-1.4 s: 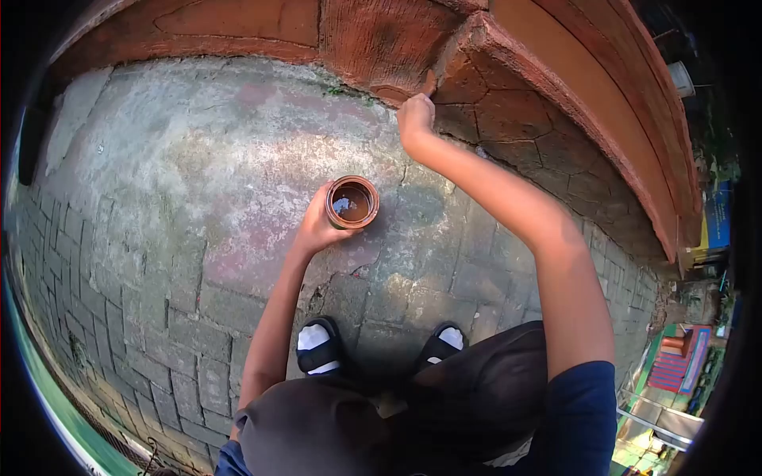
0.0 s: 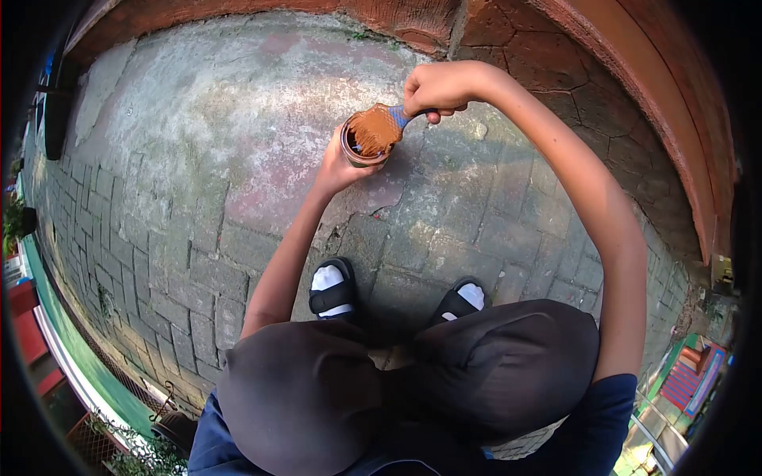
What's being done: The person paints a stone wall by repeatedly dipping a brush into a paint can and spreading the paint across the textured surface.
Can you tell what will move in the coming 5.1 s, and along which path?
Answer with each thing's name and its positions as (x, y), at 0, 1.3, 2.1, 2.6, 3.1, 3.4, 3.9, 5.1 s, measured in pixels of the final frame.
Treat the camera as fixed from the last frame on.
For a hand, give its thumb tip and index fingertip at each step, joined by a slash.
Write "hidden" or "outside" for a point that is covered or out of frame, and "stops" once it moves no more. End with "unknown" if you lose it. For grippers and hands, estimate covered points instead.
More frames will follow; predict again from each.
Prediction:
green paint can: (363, 143) (367, 142) (366, 142) (366, 142) (366, 142) (366, 142) (366, 142) (375, 103)
blue-handled paintbrush: (383, 124) (398, 121) (454, 88) (502, 51) (559, 95) (601, 136) (556, 98) (489, 67)
left hand: (383, 167)/(362, 121) (389, 170)/(362, 119) (358, 180)/(325, 125) (326, 270)/(311, 242) (349, 294)/(346, 277) (350, 295)/(346, 277) (353, 293)/(348, 276) (402, 133)/(370, 84)
right hand: (408, 114)/(421, 118) (417, 116)/(432, 112) (473, 103)/(484, 103) (515, 66)/(522, 72) (568, 113)/(572, 120) (600, 149)/(604, 153) (543, 105)/(548, 102) (497, 81)/(500, 86)

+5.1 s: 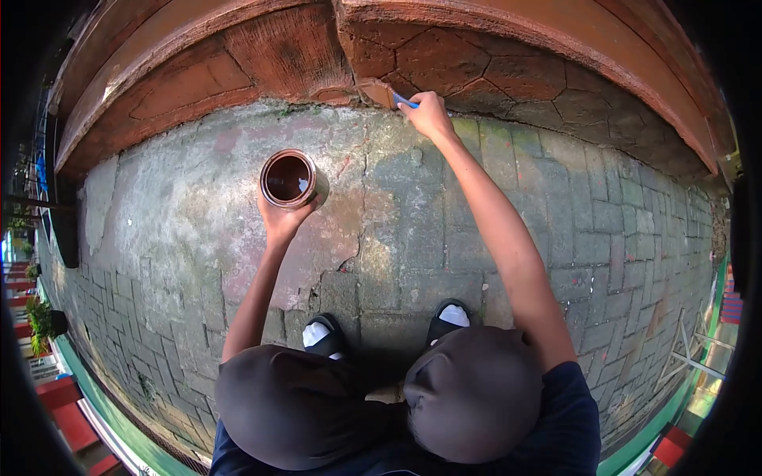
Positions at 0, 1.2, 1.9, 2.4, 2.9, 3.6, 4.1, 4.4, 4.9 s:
green paint can: (289, 180) (282, 86) (366, 104) (344, 118) (317, 107) (272, 123) (258, 125) (251, 114) (265, 117)
blue-handled paintbrush: (388, 96) (483, 79) (433, 64) (596, 103) (475, 73) (303, 38) (322, 70) (330, 84) (343, 90)
left hand: (316, 197)/(278, 167) (304, 103)/(274, 69) (387, 135)/(362, 78) (363, 151)/(342, 87) (342, 135)/(319, 82) (288, 141)/(260, 102) (272, 147)/(247, 106) (263, 139)/(234, 103) (277, 143)/(250, 100)
right hand: (400, 106)/(408, 109) (493, 96)/(496, 103) (438, 84)/(443, 95) (596, 115)/(596, 121) (464, 89)/(465, 96) (328, 60)/(313, 38) (341, 53)/(344, 54) (342, 98)/(348, 95) (362, 105)/(368, 107)

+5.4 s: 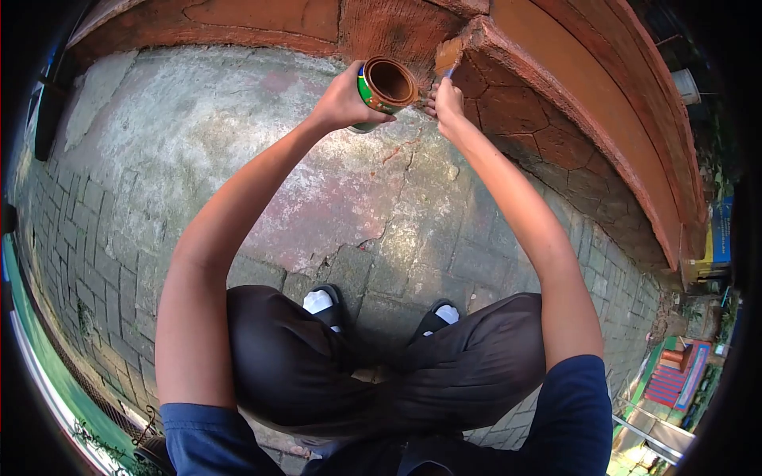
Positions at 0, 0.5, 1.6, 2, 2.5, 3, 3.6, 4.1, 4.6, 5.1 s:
green paint can: (386, 88) (355, 70) (344, 51) (354, 49) (352, 48) (360, 48) (332, 40) (337, 45) (358, 49) (370, 127)
blue-handled paintbrush: (449, 61) (437, 55) (415, 99) (441, 43) (415, 110) (450, 34) (432, 68) (424, 107) (435, 114) (477, 128)
left hand: (392, 120)/(377, 67) (369, 96)/(347, 48) (361, 75)/(339, 33) (369, 77)/(348, 29) (368, 79)/(348, 27) (373, 81)/(352, 28) (352, 73)/(325, 19) (356, 78)/(330, 21) (375, 87)/(355, 22) (383, 161)/(369, 111)
right hand: (442, 77)/(432, 86) (415, 60)/(414, 65) (403, 96)/(391, 102) (417, 43)/(407, 58) (399, 107)/(401, 111) (433, 31)/(425, 43) (413, 70)/(407, 81) (405, 115)/(407, 121) (444, 121)/(454, 127) (483, 143)/(485, 151)

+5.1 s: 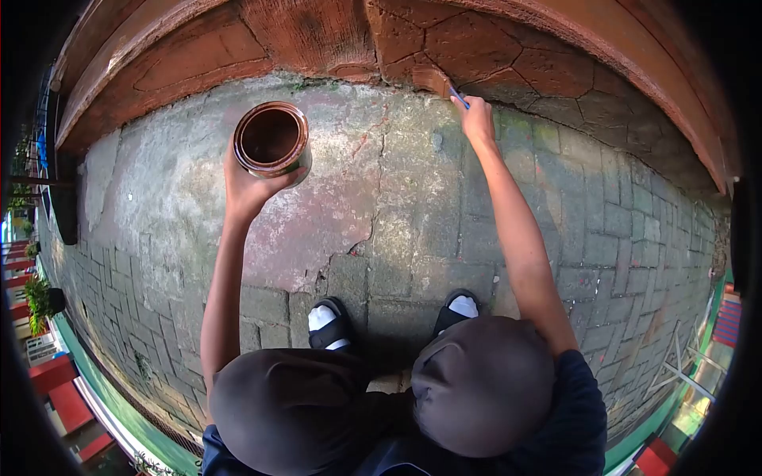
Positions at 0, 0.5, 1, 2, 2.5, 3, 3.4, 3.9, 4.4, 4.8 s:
green paint can: (273, 142) (292, 163) (308, 162) (340, 225) (325, 210) (358, 120) (375, 88) (372, 77) stops
blue-handled paintbrush: (441, 83) (558, 125) (424, 86) (330, 229) (312, 200) (361, 104) (396, 61) (399, 53) (403, 53) (406, 59)
left hand: (300, 171)/(269, 125) (322, 195)/(285, 149) (335, 191)/(303, 149) (350, 247)/(318, 196) (349, 236)/(309, 185) (386, 141)/(344, 101) (399, 105)/(363, 76) (401, 90)/(363, 65) (400, 93)/(363, 69) (402, 92)/(366, 71)
right hand: (453, 97)/(462, 105) (558, 130)/(565, 135) (427, 100)/(434, 94) (329, 212)/(336, 197) (322, 192)/(325, 176) (374, 95)/(381, 81) (415, 49)/(422, 49) (425, 46)/(431, 53) (426, 56)/(431, 58) (430, 63)/(436, 66)

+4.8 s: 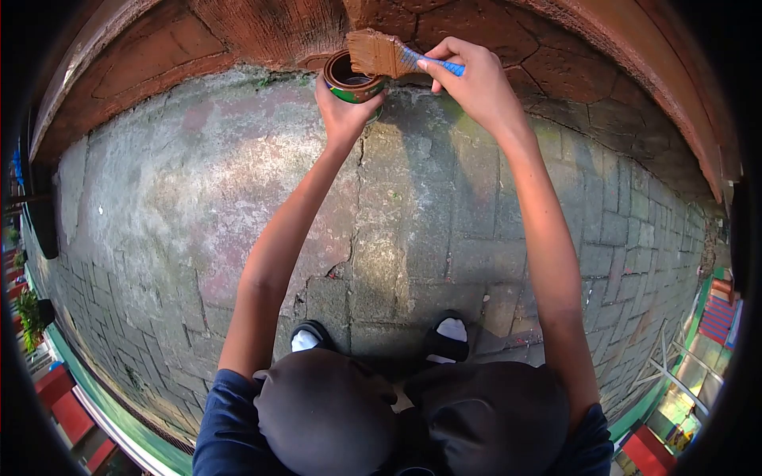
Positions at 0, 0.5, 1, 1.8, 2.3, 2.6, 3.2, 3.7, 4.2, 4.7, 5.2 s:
green paint can: (354, 79) (331, 111) (300, 143) (294, 171) (316, 163) (323, 166) (284, 159) (269, 164) (250, 187) (245, 197) (225, 200)
blue-handled paintbrush: (393, 56) (436, 52) (538, 87) (415, 86) (530, 118) (467, 88) (356, 88) (479, 98) (363, 59) (560, 76) (619, 101)
left hand: (386, 93)/(341, 66) (365, 123)/(317, 100) (335, 160)/(283, 130) (337, 193)/(274, 157) (353, 184)/(304, 149) (355, 185)/(307, 150) (329, 176)/(267, 144) (314, 185)/(242, 146) (291, 215)/(224, 165) (283, 228)/(227, 177) (246, 230)/(202, 184)
right hand: (425, 63)/(433, 66) (464, 79)/(472, 78) (555, 120)/(555, 120) (428, 112)/(435, 113) (523, 132)/(525, 137) (442, 116)/(458, 106) (376, 108)/(384, 105) (486, 122)/(488, 138) (378, 79)/(395, 92) (567, 96)/(566, 107) (607, 110)/(599, 116)

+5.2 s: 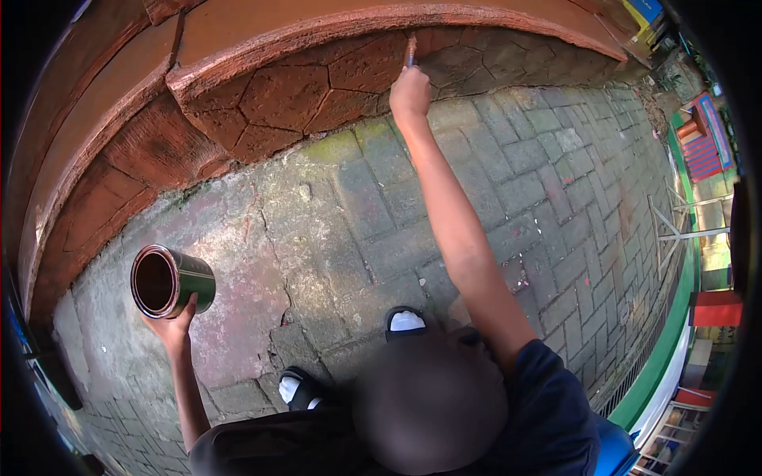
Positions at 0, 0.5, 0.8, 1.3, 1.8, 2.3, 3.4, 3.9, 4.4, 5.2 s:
green paint can: (170, 282) (154, 250) (156, 234) (167, 170) (191, 171) (188, 163) (149, 204) (184, 213) (175, 234) (177, 199)
blue-handled paintbrush: (411, 54) (462, 58) (374, 68) (424, 63) (426, 67) (320, 86) (370, 63) (223, 138) (264, 116) (422, 47)
left hand: (188, 296)/(154, 277) (168, 277)/(137, 246) (161, 255)/(131, 226) (192, 194)/(159, 151) (220, 195)/(189, 154) (211, 173)/(178, 143) (166, 209)/(137, 188) (202, 223)/(175, 187) (194, 243)/(165, 211) (195, 208)/(169, 178)
right hand: (405, 68)/(404, 78) (457, 77)/(456, 88) (381, 91)/(382, 95) (429, 77)/(432, 88) (431, 81)/(432, 95) (327, 99)/(337, 108) (362, 80)/(368, 101) (232, 154)/(251, 158) (284, 124)/(306, 123) (408, 62)/(414, 73)

